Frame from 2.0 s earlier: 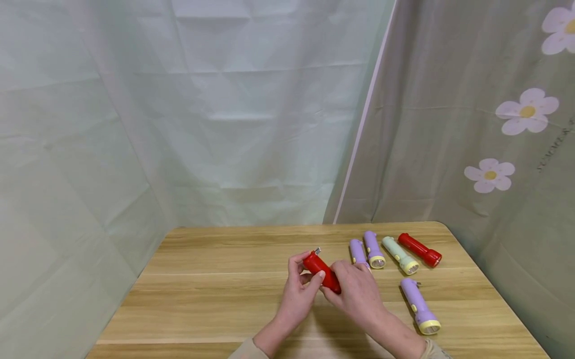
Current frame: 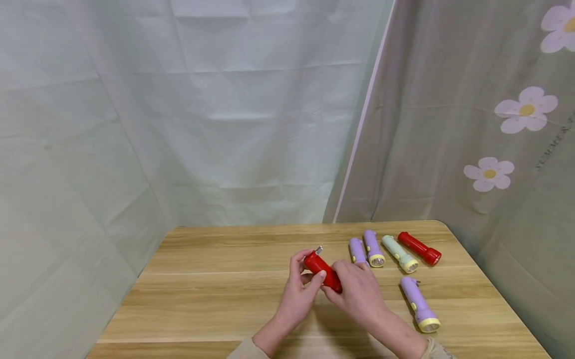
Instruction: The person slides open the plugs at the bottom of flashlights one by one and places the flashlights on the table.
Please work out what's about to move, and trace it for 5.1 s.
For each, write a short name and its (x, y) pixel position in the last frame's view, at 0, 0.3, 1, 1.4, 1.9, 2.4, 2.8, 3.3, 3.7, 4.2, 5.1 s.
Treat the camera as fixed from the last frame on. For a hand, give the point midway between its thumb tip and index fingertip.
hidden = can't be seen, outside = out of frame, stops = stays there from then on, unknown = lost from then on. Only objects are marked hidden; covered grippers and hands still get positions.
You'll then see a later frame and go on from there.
red flashlight: (330, 277) (331, 278) (336, 279) (351, 277) (369, 272) (394, 270) (422, 273) (441, 283) (447, 295) (447, 300) (448, 300)
left hand: (309, 262) (309, 263) (314, 265) (323, 264) (329, 276) (337, 299) (343, 308) (351, 308) (358, 321) (359, 325) (360, 328)
right hand: (318, 282) (318, 283) (323, 280) (337, 278) (356, 275) (380, 271) (408, 274) (431, 289) (437, 303) (437, 309) (438, 309)

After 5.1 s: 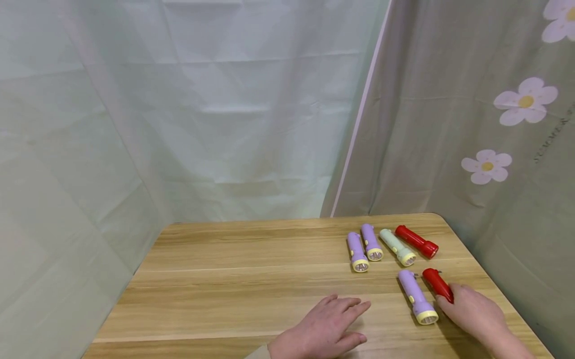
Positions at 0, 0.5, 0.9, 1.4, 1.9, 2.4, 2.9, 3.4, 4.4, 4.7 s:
red flashlight: (416, 241) (416, 241) (416, 241) (416, 241) (415, 240) (415, 240) (414, 239) (413, 240) (420, 232) (416, 229)
left hand: (358, 322) (358, 322) (360, 313) (359, 300) (361, 302) (363, 302) (366, 303) (366, 304) (352, 299) (340, 293)
right hand: (435, 301) (441, 284) (441, 256) (417, 243) (412, 241) (412, 243) (412, 247) (411, 249) (413, 241) (406, 236)

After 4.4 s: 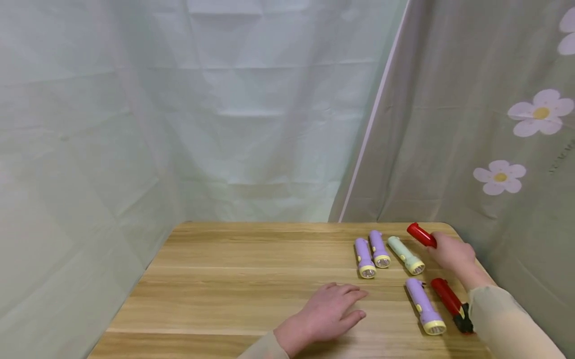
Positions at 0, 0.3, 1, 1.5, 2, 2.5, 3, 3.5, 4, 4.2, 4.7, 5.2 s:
red flashlight: (429, 240) (424, 237) (401, 238) (385, 247) (372, 258) (358, 266) (344, 270) (340, 270) (338, 270) stops
left hand: (357, 304) (346, 297) (333, 285) (326, 275) (319, 262) (317, 253) (320, 252) (320, 251) (318, 253) (318, 254) (315, 255) (313, 258)
right hand: (422, 250) (414, 244) (388, 237) (374, 246) (359, 256) (344, 265) (332, 268) (326, 269) stops

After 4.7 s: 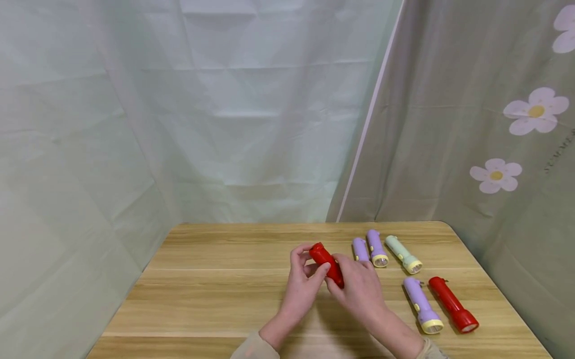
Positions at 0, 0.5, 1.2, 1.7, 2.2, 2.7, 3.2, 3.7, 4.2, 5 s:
red flashlight: (333, 270) (332, 273) (332, 277) (332, 278) stops
left hand: (312, 256) (309, 259) (310, 263) (310, 265) stops
right hand: (322, 269) (320, 271) (320, 274) (320, 277) (319, 277) stops

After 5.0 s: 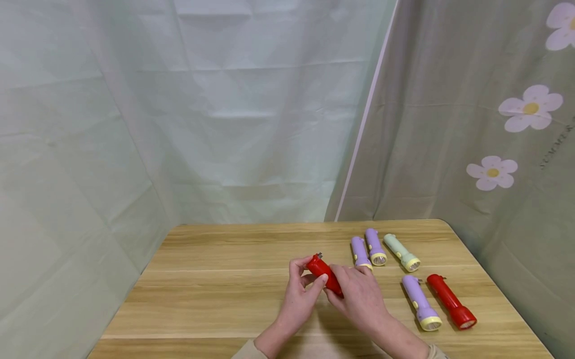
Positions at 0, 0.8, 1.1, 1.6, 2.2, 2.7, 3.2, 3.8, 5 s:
red flashlight: (332, 281) (332, 282) (332, 282) (332, 282) (332, 283) (332, 283) (333, 284) (335, 285) (378, 275)
right hand: (319, 280) (320, 282) (320, 281) (320, 283) (319, 283) (320, 284) (321, 284) (323, 284) (367, 275)

